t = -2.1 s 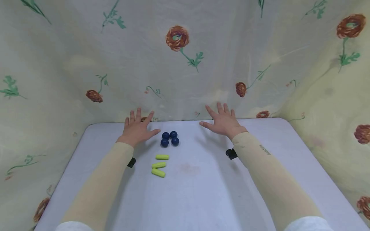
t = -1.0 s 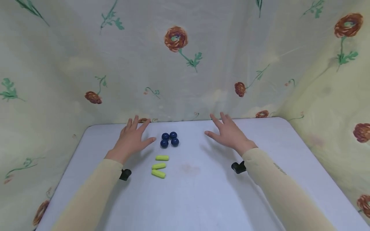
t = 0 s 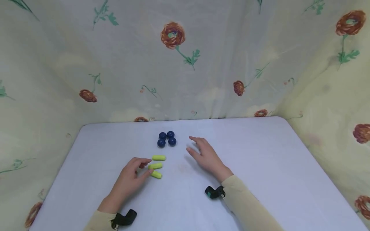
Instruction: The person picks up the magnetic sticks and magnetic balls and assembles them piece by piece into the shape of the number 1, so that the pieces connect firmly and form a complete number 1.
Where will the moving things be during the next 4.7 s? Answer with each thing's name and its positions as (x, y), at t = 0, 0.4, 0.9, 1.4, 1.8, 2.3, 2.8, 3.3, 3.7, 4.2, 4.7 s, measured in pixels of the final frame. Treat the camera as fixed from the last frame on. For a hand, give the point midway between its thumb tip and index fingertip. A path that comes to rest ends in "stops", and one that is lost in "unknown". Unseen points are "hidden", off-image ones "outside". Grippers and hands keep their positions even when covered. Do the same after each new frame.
dark blue magnetic ball: (172, 141) (172, 141) (172, 142) (176, 144) (192, 148) (199, 148) stops
yellow-green magnetic stick: (156, 175) (156, 175) (155, 174) (156, 175) (156, 175) (156, 174) (156, 177) (179, 172) (187, 166) (189, 159) (192, 156)
left hand: (158, 162) (161, 167) (161, 170) (161, 171) (161, 171) (161, 171) (164, 175) (184, 170) (192, 164) (193, 157) (195, 155)
right hand: (192, 141) (183, 140) (175, 139) (178, 142) (193, 145) (199, 146) stops

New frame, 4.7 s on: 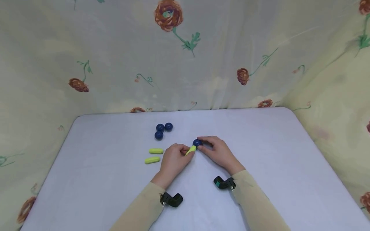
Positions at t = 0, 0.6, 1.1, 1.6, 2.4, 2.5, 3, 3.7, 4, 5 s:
dark blue magnetic ball: (158, 135) (158, 135) (158, 135) (158, 135) (158, 135) (158, 135) (158, 135) (159, 135) (157, 134) (165, 153)
left hand: (195, 149) (196, 150) (196, 150) (196, 150) (176, 144) (172, 142) (163, 136) (164, 134) (164, 134) (171, 152)

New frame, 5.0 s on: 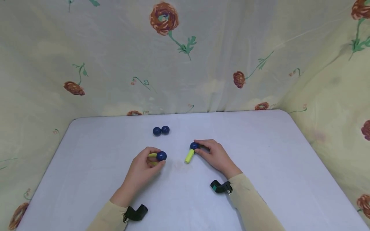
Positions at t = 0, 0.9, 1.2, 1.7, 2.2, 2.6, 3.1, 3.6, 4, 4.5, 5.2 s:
dark blue magnetic ball: (161, 156) (176, 170) (178, 169) (182, 167) (183, 164) stops
left hand: (168, 155) (181, 167) (183, 167) (186, 164) (187, 163) (187, 162) (188, 163) (188, 163) (184, 163) (161, 161) (156, 160)

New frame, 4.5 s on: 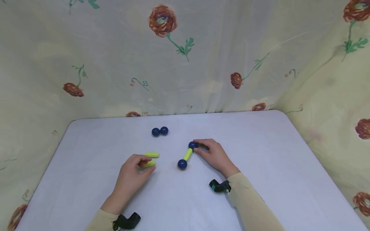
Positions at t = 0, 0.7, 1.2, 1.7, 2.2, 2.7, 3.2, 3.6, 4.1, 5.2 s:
yellow-green magnetic stick: (149, 164) (149, 164) (148, 165) (148, 165) (148, 166) (153, 168) (159, 169) (163, 171) (168, 172) (174, 170)
left hand: (160, 161) (155, 160) (155, 162) (156, 161) (155, 163) (160, 164) (166, 166) (170, 167) (175, 169) (180, 167)

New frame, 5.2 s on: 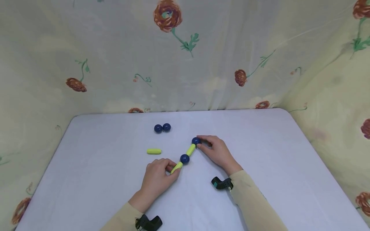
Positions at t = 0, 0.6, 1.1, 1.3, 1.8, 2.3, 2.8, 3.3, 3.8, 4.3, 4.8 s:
left hand: (182, 164) (182, 164) (182, 164) (182, 164) (182, 164) (182, 164) (182, 164) (183, 164) (182, 163) (161, 140) (160, 130)
right hand: (200, 139) (201, 139) (201, 139) (202, 139) (196, 150) (189, 155) stops

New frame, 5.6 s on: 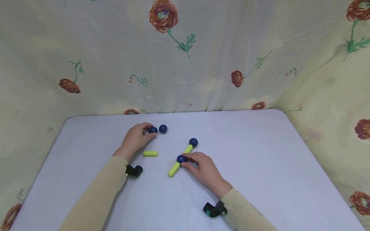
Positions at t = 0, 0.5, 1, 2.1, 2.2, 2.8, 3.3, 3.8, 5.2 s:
dark blue magnetic ball: (153, 130) (147, 133) (142, 143) (149, 165) (150, 167) (154, 170) (156, 174) (159, 178) (165, 179)
left hand: (160, 129) (155, 131) (150, 141) (157, 162) (158, 164) (161, 167) (163, 171) (166, 175) (171, 176)

